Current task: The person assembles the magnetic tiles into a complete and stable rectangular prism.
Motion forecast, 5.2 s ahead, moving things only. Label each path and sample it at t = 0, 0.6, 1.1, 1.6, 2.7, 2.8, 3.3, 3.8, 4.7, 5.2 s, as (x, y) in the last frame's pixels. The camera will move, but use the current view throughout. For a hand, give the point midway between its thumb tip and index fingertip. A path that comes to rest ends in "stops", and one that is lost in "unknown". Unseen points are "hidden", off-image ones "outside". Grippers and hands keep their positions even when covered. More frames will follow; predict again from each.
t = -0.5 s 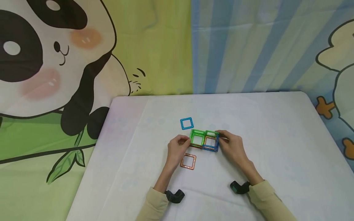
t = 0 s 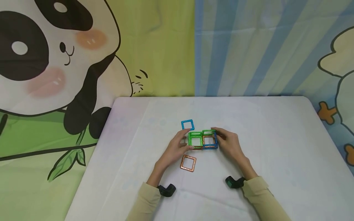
light blue square magnetic tile: (188, 125) (188, 125) (188, 125) (188, 125) (186, 119) (190, 120) (209, 135) stops
left hand: (190, 138) (190, 137) (191, 136) (185, 126) (186, 121) (190, 121) (210, 137) (211, 139) (210, 138) (204, 136)
right hand: (213, 132) (213, 139) stops

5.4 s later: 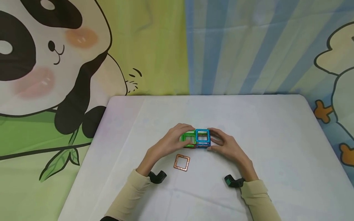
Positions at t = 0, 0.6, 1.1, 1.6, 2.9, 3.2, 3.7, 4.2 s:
orange square magnetic tile: (182, 163) (182, 163) (184, 162) (184, 161) (188, 136) stops
left hand: (192, 137) (186, 164) (182, 163) (183, 163) (190, 138) (190, 138) (188, 137) (184, 139)

